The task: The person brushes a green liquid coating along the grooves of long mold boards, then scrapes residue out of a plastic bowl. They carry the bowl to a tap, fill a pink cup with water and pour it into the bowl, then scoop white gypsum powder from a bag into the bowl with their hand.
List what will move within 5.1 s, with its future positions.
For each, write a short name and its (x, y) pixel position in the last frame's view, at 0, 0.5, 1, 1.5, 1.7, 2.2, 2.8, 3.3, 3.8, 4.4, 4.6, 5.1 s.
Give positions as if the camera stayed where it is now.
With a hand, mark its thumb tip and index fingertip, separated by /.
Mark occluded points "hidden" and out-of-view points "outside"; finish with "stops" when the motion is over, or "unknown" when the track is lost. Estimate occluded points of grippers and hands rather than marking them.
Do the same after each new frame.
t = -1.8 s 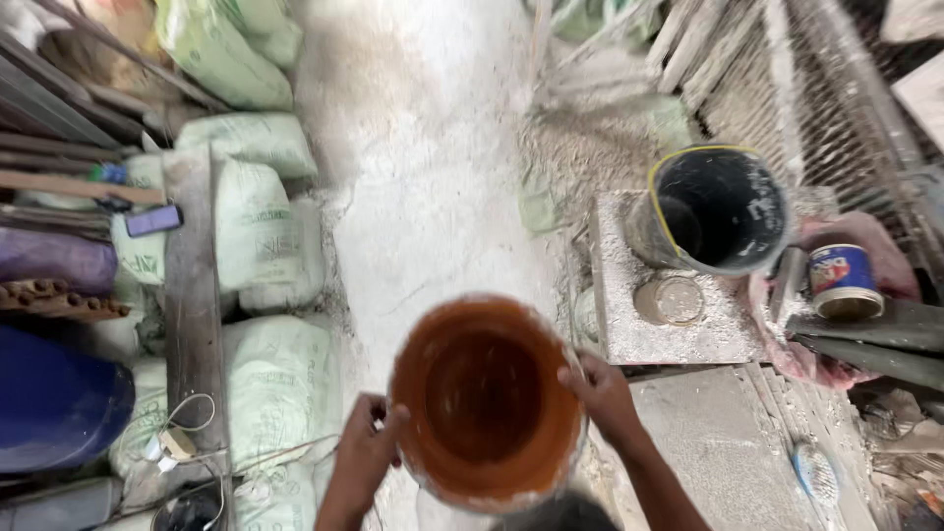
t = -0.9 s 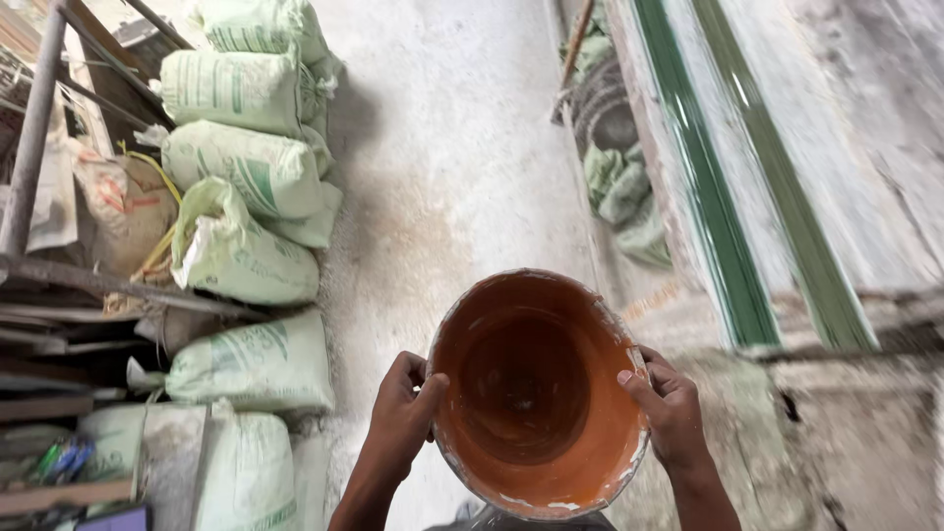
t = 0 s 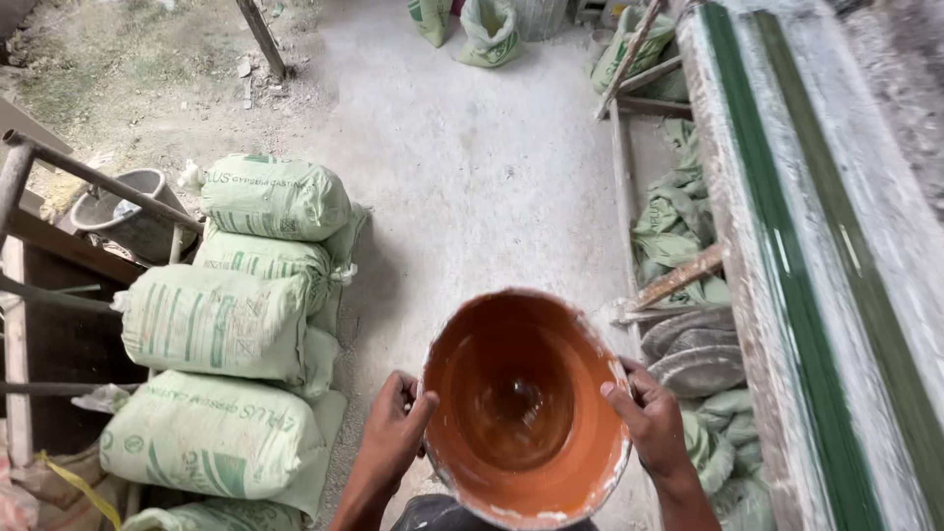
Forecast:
orange plastic bowl: (527, 407) (483, 157) (474, 43) outside outside (474, 13) (522, 100) (527, 84) stops
small open green gypsum bag: (488, 32) (488, 32) (488, 32) (488, 32) (488, 32) (488, 32) (488, 32) (488, 32) (502, 35) (499, 53) (501, 65) (501, 75)
left hand: (434, 398)/(421, 404) (417, 149)/(410, 159) (426, 38)/(419, 45) outside outside outside (506, 92)/(501, 93) (491, 51)/(502, 47) (504, 18)/(505, 17) (483, 38)/(476, 41) (491, 38)/(497, 50) (476, 55)/(467, 67)
right hand: (609, 390)/(610, 404) (545, 145)/(540, 151) (523, 40)/(524, 50) outside outside (500, 24)/(498, 40) (542, 104)/(541, 115) (531, 82)/(541, 91) (532, 53)/(542, 58) (523, 55)/(545, 53) (524, 57)/(533, 68) (537, 61)/(544, 62)

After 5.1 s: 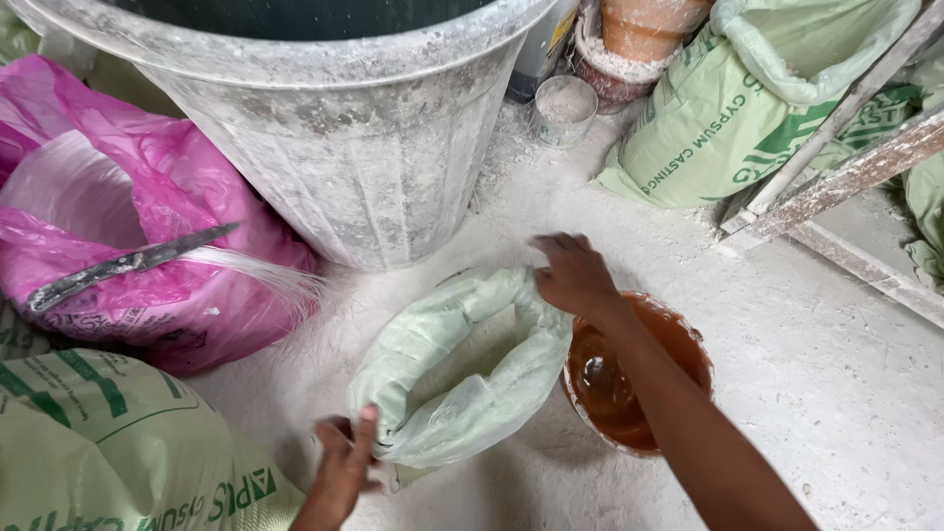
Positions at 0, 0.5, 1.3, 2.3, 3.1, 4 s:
small open green gypsum bag: (462, 367) (461, 378) (480, 381) (473, 388) (474, 388) (466, 393)
left hand: (370, 407)/(350, 426) (410, 397)/(436, 394) (440, 379)/(426, 352) (426, 355)/(391, 318) (442, 363)/(396, 322) (426, 348)/(422, 352)
right hand: (532, 276)/(529, 255) (492, 253)/(493, 269) (462, 351)/(469, 330) (454, 376)/(444, 377) (654, 353)/(643, 348) (449, 390)/(451, 382)

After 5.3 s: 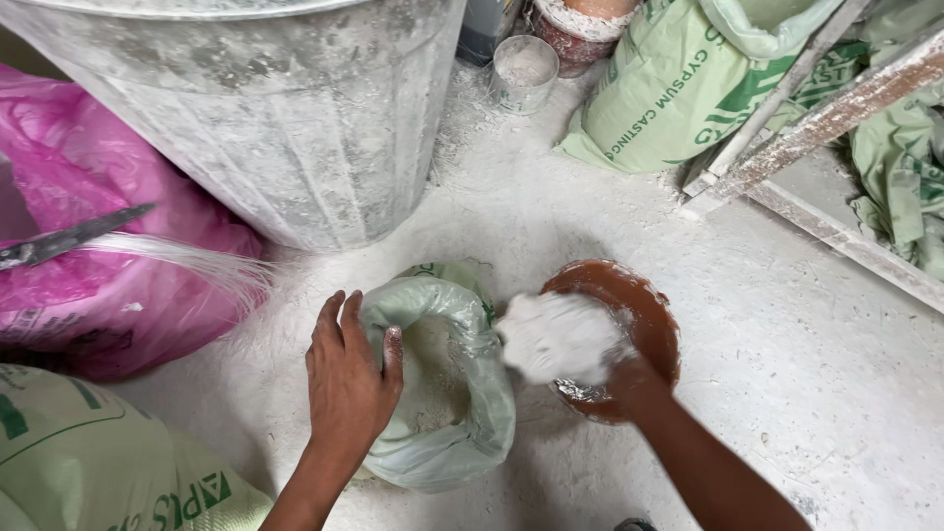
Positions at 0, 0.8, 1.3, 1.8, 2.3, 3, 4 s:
small open green gypsum bag: (435, 379) (424, 379) (455, 344) (453, 352) (458, 371) stops
left hand: (395, 335)/(353, 295) (379, 384)/(335, 361) (408, 396)/(390, 340) (410, 360)/(357, 337) (396, 356)/(354, 309) (398, 357)/(356, 302) (496, 351)/(486, 311)
right hand: (542, 332)/(550, 314) (534, 313)/(553, 260) (497, 232)/(504, 221) (433, 349)/(448, 324) (435, 402)/(448, 377) (426, 412)/(422, 399) (593, 323)/(585, 315)

